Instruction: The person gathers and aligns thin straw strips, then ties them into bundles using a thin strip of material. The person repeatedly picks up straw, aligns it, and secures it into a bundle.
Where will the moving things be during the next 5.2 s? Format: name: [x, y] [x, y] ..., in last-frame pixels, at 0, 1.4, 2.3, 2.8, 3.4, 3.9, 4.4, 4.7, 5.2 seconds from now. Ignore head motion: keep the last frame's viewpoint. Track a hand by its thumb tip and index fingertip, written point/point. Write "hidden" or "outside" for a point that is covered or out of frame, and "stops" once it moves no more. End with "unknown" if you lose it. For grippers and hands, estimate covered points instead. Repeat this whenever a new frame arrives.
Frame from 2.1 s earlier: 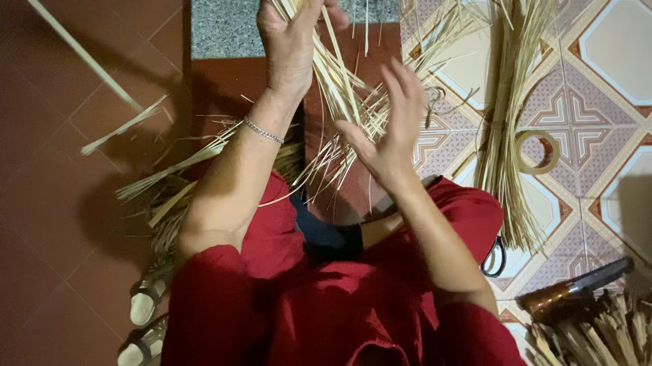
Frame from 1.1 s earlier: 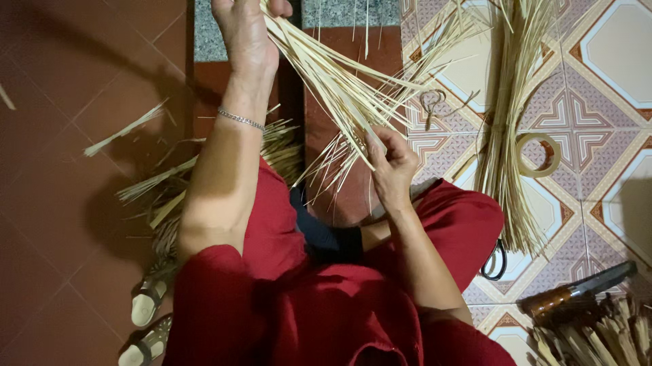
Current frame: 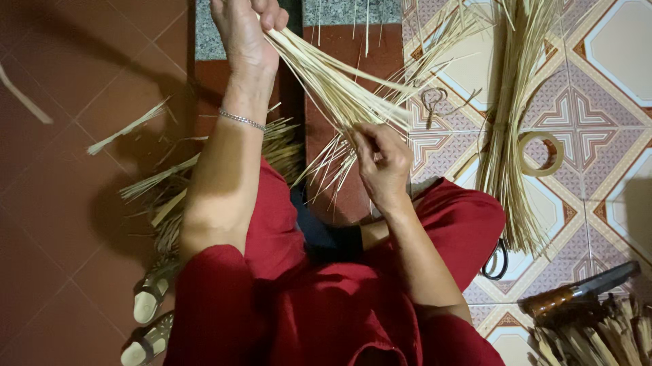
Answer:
bundle of pale straw strips: [280, 39] hidden [279, 41] [280, 41] [282, 40] [284, 47] [286, 47] [284, 48] [315, 61]
right hand: [355, 133]/[355, 127] [376, 119]/[409, 82] [372, 136]/[380, 130] [335, 163]/[329, 157] [377, 138]/[383, 142] [393, 145]/[392, 147] [393, 154]/[391, 156] [393, 151]/[387, 154] [364, 161]/[419, 102]

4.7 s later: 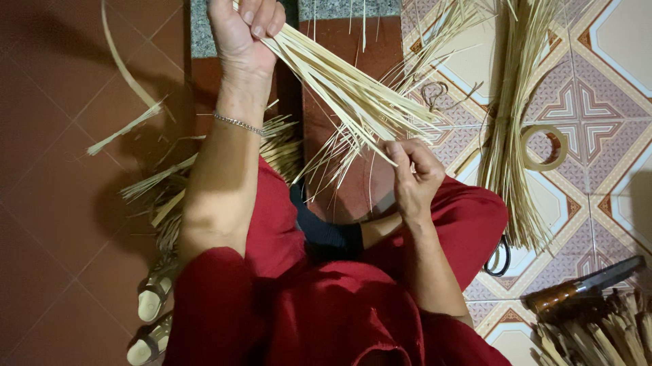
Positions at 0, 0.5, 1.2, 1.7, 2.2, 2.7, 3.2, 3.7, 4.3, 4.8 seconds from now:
bundle of pale straw strips: [281, 41] [313, 53] [307, 15] [465, 50] [527, 86] [509, 90] [296, 54] [257, 53] [232, 72] [201, 73]
left hand: outside/[236, 13] outside/[313, 18] outside unknown
right hand: [395, 145]/[388, 148] [365, 155]/[420, 94] [372, 123]/[372, 121] [417, 126]/[426, 114] [448, 127]/[457, 116] [446, 123]/[449, 123] [386, 113]/[387, 115] [358, 123]/[361, 124] [344, 137]/[341, 101] [399, 133]/[397, 144]

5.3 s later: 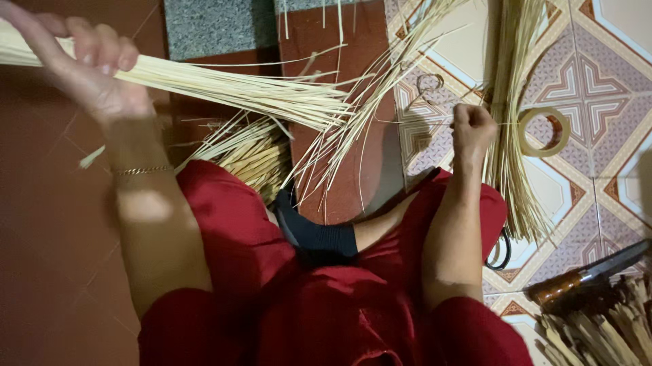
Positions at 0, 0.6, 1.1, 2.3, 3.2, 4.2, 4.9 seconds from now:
bundle of pale straw strips: [143, 69] [244, 21] [352, 77] [365, 123] [354, 125] [364, 122] [359, 119]
thin brown tying strip: [429, 84] [427, 95] [417, 96] [369, 85] [356, 99] [360, 107] [353, 97]
left hand: [12, 20]/[61, 36] [258, 29]/[254, 29] [353, 88]/[354, 71] [372, 150]/[378, 86] [350, 138]/[348, 129] [368, 107]/[359, 128] [361, 97]/[349, 116]
right hand: [461, 107]/[457, 110] [422, 116]/[429, 112] [416, 105]/[418, 105] [375, 134]/[371, 117] [358, 119]/[366, 118] [381, 111]/[384, 100] [363, 126]/[359, 121]

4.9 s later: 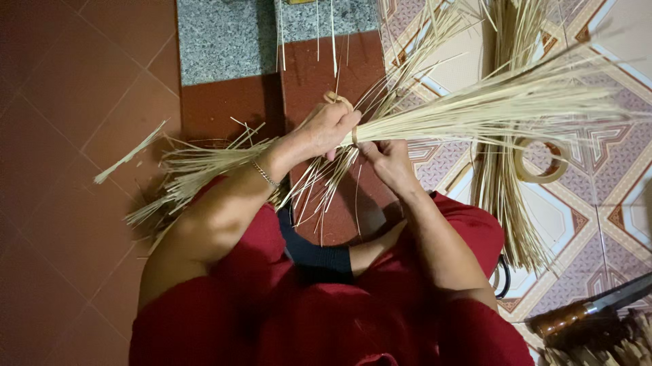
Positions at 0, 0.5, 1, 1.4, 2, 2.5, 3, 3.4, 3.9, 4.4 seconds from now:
bundle of pale straw strips: [357, 134] [363, 127] [360, 122] [365, 133] [369, 126] [369, 128] [369, 132] [373, 133] stops
thin brown tying strip: [349, 114] [359, 112] [352, 100] [365, 118] [360, 102] [355, 95] [355, 99] [362, 111] [370, 125] [368, 127]
left hand: [358, 113]/[347, 132] [362, 135]/[364, 120] [353, 125]/[353, 122] [366, 139]/[368, 131] [368, 121]/[372, 117] [362, 102]/[359, 103] [360, 97]/[355, 103] [355, 120]/[391, 96] [363, 122]/[363, 118] [350, 124]/[352, 126]
right hand: [362, 141]/[358, 136] [367, 137]/[362, 143] [355, 142]/[357, 142] [377, 132]/[373, 134] [367, 129]/[367, 106] [374, 126]/[378, 115] [374, 127]/[377, 124] [377, 126]/[377, 121] [375, 129]/[376, 124] [378, 128]/[381, 124]

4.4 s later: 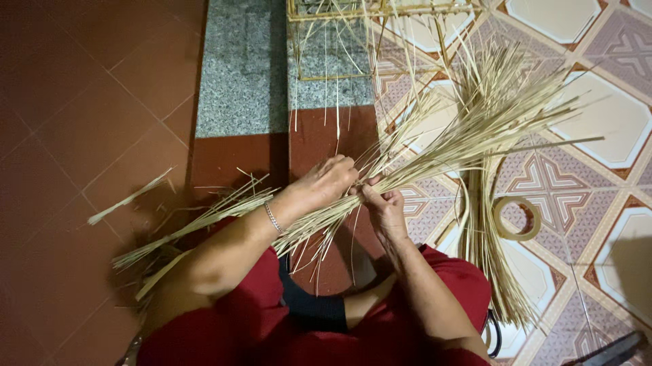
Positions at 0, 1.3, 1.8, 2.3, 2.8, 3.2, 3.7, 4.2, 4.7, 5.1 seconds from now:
bundle of pale straw strips: [365, 191] [371, 186] [373, 189] [365, 185] [356, 186] [369, 177] [429, 172] [439, 147] [575, 210] [553, 222]
thin brown tying strip: [359, 185] hidden hidden hidden [356, 187] [363, 181] [394, 177] hidden hidden hidden
left hand: [343, 182]/[344, 184] [359, 187]/[352, 195] [374, 178]/[368, 176] [354, 185]/[354, 184] [356, 172]/[362, 176] [355, 182]/[357, 178] [336, 201]/[333, 190] [441, 166]/[426, 153] [387, 197]/[391, 191] [352, 205]/[353, 201]
right hand: [367, 187]/[370, 183] [371, 182]/[373, 177] [372, 182]/[373, 177] [377, 177]/[366, 170] [372, 177]/[358, 165] [381, 170]/[365, 165] [438, 165]/[420, 154] [378, 196]/[394, 170] [558, 206]/[563, 201] [524, 249]/[539, 258]

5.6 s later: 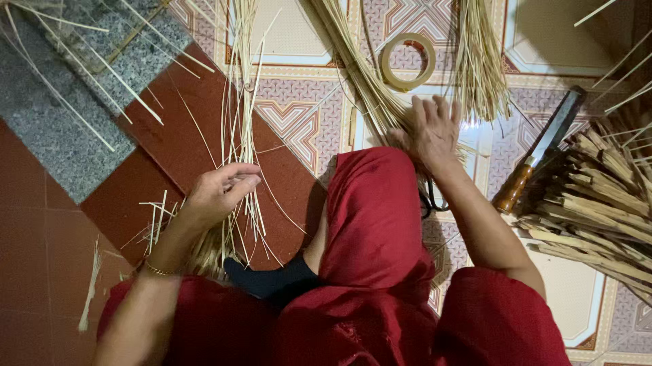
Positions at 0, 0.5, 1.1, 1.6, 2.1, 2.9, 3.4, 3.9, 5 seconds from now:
tied bundle of long straw strips: [357, 63] [357, 63] [357, 63] [357, 63] [357, 63] [343, 69] [396, 32] [434, 3] [484, 25]
small bunch of flat pale strips: hidden [415, 47] [421, 47] [459, 38] [491, 18] hidden hidden hidden hidden
left hand: [254, 183]/[258, 173] [255, 191]/[259, 183] [341, 118]/[320, 74] [309, 117]/[314, 113] [183, 126]/[188, 125] [255, 222]/[255, 223] [262, 223]/[260, 223] stops
right hand: [392, 132]/[416, 103] [433, 100]/[424, 104] [433, 98]/[424, 99] [451, 78]/[444, 84] [480, 61]/[490, 53] [359, 95]/[373, 86] [416, 67]/[411, 69] [448, 46]/[440, 55] [465, 21]/[484, 12]

